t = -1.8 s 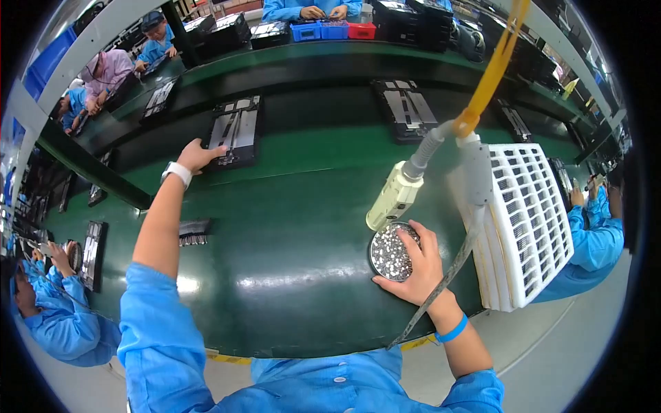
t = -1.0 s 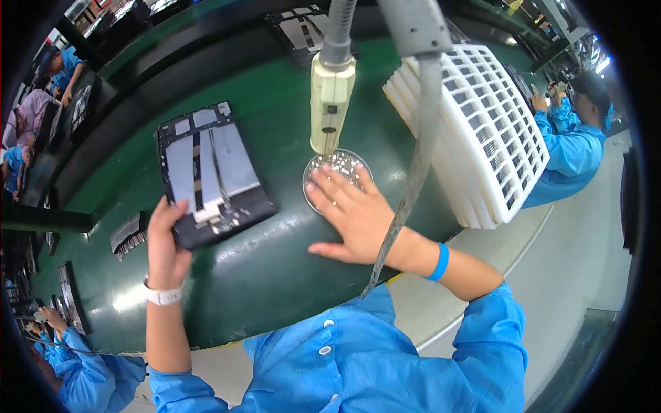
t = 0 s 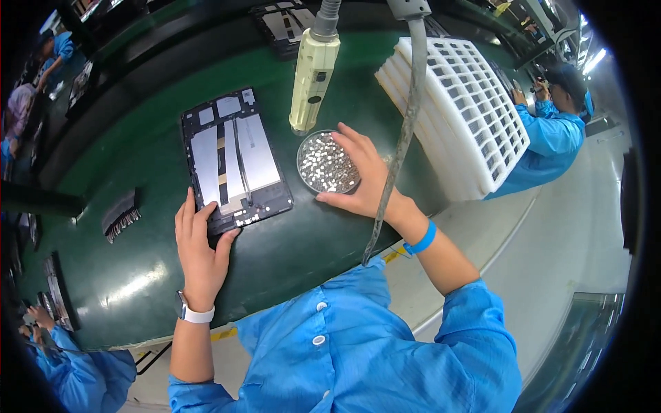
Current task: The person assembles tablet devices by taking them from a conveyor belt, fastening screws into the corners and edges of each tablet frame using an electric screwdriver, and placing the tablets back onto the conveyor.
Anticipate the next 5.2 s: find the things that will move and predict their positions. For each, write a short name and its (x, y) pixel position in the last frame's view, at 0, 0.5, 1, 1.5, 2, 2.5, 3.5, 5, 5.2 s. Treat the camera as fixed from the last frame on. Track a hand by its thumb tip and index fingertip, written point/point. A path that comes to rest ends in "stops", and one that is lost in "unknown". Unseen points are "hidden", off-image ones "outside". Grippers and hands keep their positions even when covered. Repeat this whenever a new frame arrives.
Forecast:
open tablet frame with silver panel: (236, 160) (234, 160) (237, 167) (238, 163) (235, 164) (234, 167) (239, 161) (253, 167) (249, 166)
round metal screw tray: (328, 163) (327, 165) (340, 165) (338, 162) (330, 162) (338, 157) (341, 168) (351, 158) (346, 156)
left hand: (231, 232)/(211, 206) (229, 235)/(210, 208) (246, 238)/(217, 216) (244, 235)/(217, 213) (240, 236)/(215, 215) (236, 234)/(212, 212) (223, 225)/(207, 209) (234, 232)/(218, 212) (190, 138)/(182, 126)
right hand: (327, 192)/(338, 133) (357, 156)/(359, 137) (330, 194)/(343, 137) (325, 228)/(305, 183) (323, 216)/(309, 173) (332, 188)/(341, 130) (364, 101)/(361, 91) (341, 186)/(348, 126) (337, 184)/(345, 126)

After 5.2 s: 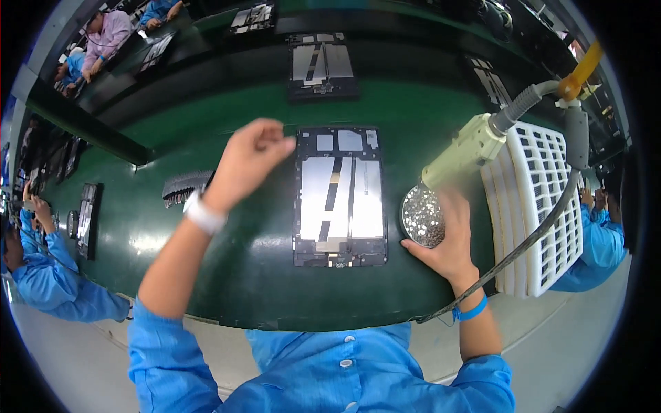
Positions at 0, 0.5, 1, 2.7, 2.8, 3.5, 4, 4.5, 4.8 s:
open tablet frame with silver panel: (322, 66) (315, 62) (151, 192) (149, 247) stops
left hand: (288, 146)/(282, 130) (316, 65)/(303, 73) (119, 239)/(115, 213) (216, 181)/(215, 165) (217, 182)/(214, 171) (217, 182)/(212, 176) stops
right hand: (410, 242)/(438, 191) (414, 241)/(439, 189) (413, 243)/(439, 198) (401, 283)/(407, 242) (407, 250)/(422, 206) (414, 250)/(440, 197) (448, 221)/(449, 208) (456, 173)/(458, 156) (449, 170)/(451, 159)

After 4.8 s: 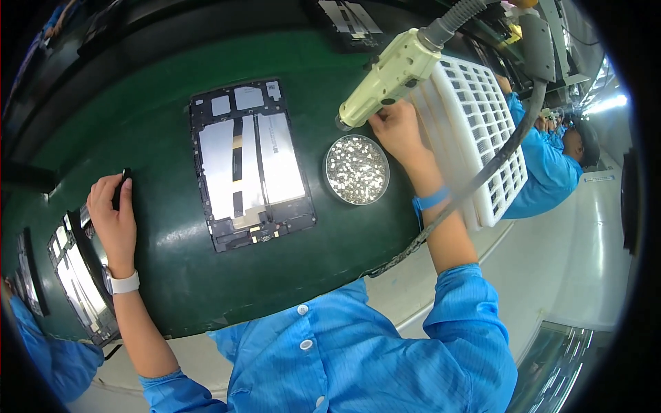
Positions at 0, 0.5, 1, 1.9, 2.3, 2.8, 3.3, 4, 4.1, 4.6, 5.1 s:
round metal screw tray: (356, 169) (356, 169) (363, 177) (361, 187) (351, 166) (345, 169) stops
pale green electric screwdriver: (389, 78) (389, 78) (389, 78) (389, 78) (389, 78) (377, 79) (403, 106) (401, 105) (398, 104) (413, 122) (420, 123)
small black speaker module: hidden hidden hidden hidden hidden hidden hidden hidden (98, 195) (264, 82) (258, 85)
left hand: (125, 182)/(120, 178) (125, 182)/(121, 178) (127, 184)/(124, 180) (117, 183)/(112, 177) (106, 186)/(102, 170) (107, 186)/(102, 173) (105, 185)/(99, 173) (105, 185)/(98, 173) (104, 185)/(97, 174) (271, 89)/(264, 81) (274, 90)/(265, 83)
right hand: (368, 112)/(368, 101) (381, 149)/(378, 139) (349, 207)/(377, 138) (350, 225)/(381, 144) (346, 206)/(357, 127) (329, 126)/(335, 63) (351, 112)/(342, 95) (351, 114)/(339, 102) (349, 116)/(340, 102) (356, 127)/(360, 100) (360, 122)/(367, 96)

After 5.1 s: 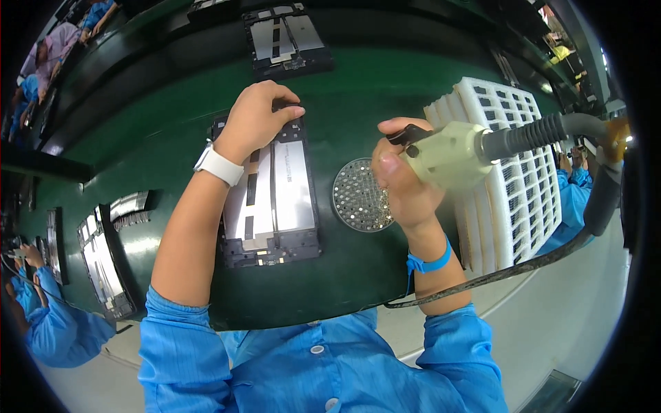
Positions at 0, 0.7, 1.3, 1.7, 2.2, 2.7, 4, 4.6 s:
open tablet frame with silver panel: (268, 194) (272, 275) (272, 274) (274, 275) (271, 276) (271, 277) (282, 275) (279, 275)
pale green electric screwdriver: (444, 156) (406, 154) (397, 136) (392, 139) (432, 131) (428, 134) (394, 179) (479, 168)
small black speaker module: (284, 105) (288, 191) (285, 188) (287, 188) (279, 192) (278, 193) (293, 206) (292, 201)
left hand: (299, 111)/(291, 104) (296, 194)/(295, 192) (292, 194)/(292, 188) (294, 193)/(293, 189) (288, 196)/(289, 190) (288, 197)/(288, 191) (287, 193)/(291, 190) (269, 347)/(233, 302)
right hand: (372, 156)/(381, 128) (304, 174)/(297, 151) (300, 152)/(293, 140) (287, 165)/(289, 149) (359, 133)/(354, 120) (350, 140)/(347, 133) (273, 208)/(278, 196) (424, 161)/(422, 136)

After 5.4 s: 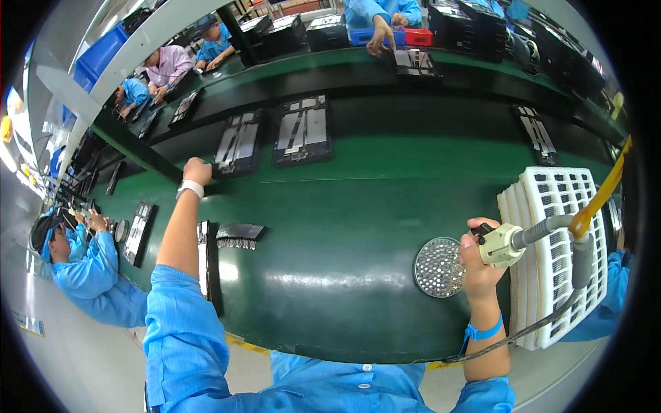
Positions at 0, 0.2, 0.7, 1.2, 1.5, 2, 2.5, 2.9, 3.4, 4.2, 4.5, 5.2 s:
open tablet frame with silver panel: (303, 129) (303, 129) (323, 141) (357, 267) (356, 268) (356, 268) (356, 268) (356, 268) (357, 272) (351, 316) stops
pale green electric screwdriver: (499, 246) (504, 251) (506, 236) (498, 241) (493, 238) (492, 236) (509, 252) (508, 249) (511, 247) (431, 248) (425, 249) (425, 252)
small black speaker module: hidden hidden hidden hidden hidden (256, 226) (267, 223) (380, 205) (374, 201) hidden hidden hidden
left hand: (215, 158)/(212, 153) (279, 143)/(263, 148) (289, 145)/(293, 147) (308, 296)/(301, 281) (262, 230)/(258, 216) (260, 224)/(258, 216) (269, 220)/(267, 214) (385, 212)/(381, 203) (384, 208)/(381, 201) (390, 257)/(390, 250) stops
right hand: (462, 240)/(475, 224) (465, 245)/(477, 229) (457, 239)/(460, 222) (451, 242)/(454, 224) (447, 240)/(451, 224) (446, 239)/(450, 227) (463, 247)/(468, 224) (461, 249)/(466, 225) (460, 245)/(466, 223) (395, 243)/(393, 220) stops

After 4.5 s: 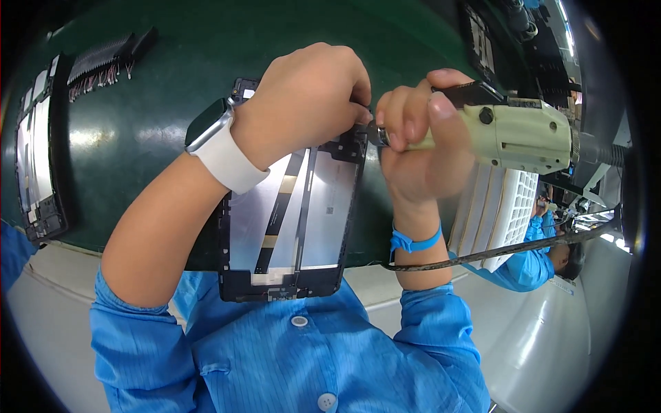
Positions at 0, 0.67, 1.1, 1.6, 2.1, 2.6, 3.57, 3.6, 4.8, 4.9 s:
open tablet frame with silver panel: (292, 201) (291, 201) (289, 201) (290, 199) (291, 198) (291, 198) (294, 200) (294, 200) (262, 179) (257, 151)
pale green electric screwdriver: (496, 134) (496, 138) (491, 132) (516, 150) (521, 154) (516, 151) (501, 116) (501, 117) (467, 113) (471, 114)
left hand: (353, 108)/(353, 101) (353, 108)/(354, 99) (350, 108)/(355, 98) (354, 146)/(371, 128) (361, 146)/(366, 137) (355, 146)/(355, 134) (355, 106)/(347, 100) (355, 106)/(347, 100) (288, 296)/(309, 274) (285, 264)/(305, 240)
right hand: (439, 100)/(429, 67) (443, 106)/(431, 64) (412, 98)/(418, 71) (486, 123)/(478, 78) (485, 127)/(482, 79) (477, 122)/(470, 75) (445, 79)/(444, 59) (442, 79)/(442, 59) (452, 105)/(465, 89) (464, 102)/(477, 95)

